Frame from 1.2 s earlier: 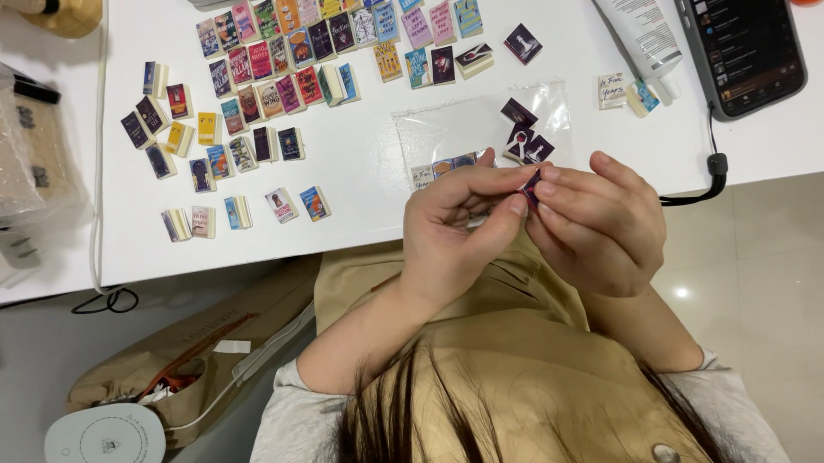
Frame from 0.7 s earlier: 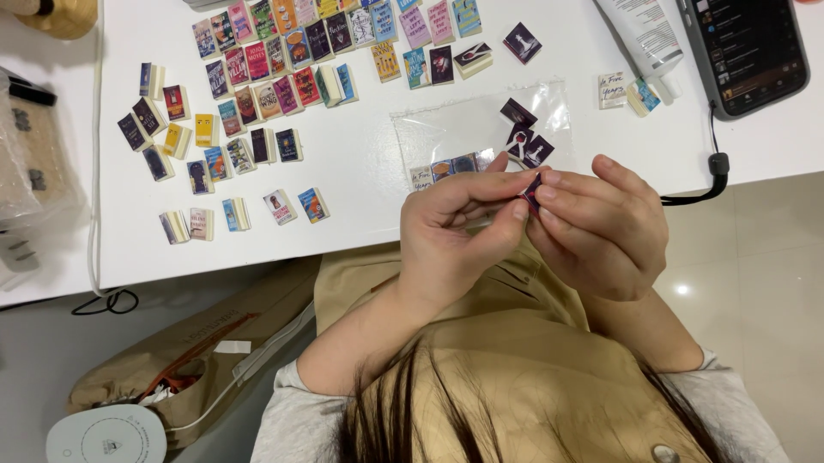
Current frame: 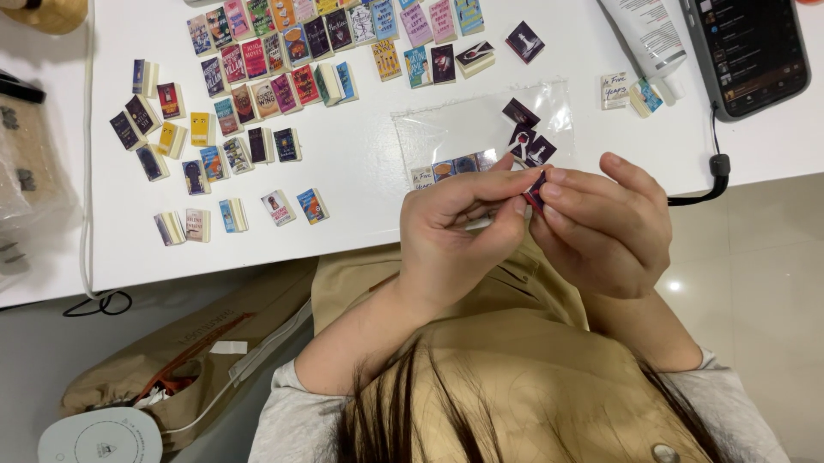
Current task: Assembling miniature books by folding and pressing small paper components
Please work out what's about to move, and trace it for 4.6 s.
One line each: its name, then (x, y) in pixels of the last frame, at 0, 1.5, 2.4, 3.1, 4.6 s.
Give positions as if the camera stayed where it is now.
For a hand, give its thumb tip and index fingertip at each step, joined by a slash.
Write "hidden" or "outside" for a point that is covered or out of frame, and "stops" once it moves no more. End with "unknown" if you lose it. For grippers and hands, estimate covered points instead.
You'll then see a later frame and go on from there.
miniature book with dark purple and pink cover: (536, 190) (533, 204) (536, 207) (540, 206) (543, 247)
left hand: (523, 200)/(529, 179) (507, 196)/(525, 189) (520, 209)/(530, 198) (520, 201)/(533, 194) (522, 255)/(540, 237)
right hand: (545, 206)/(552, 217) (550, 214)/(548, 222) (557, 214)/(554, 225) (560, 216)/(559, 223) (576, 269)/(556, 261)

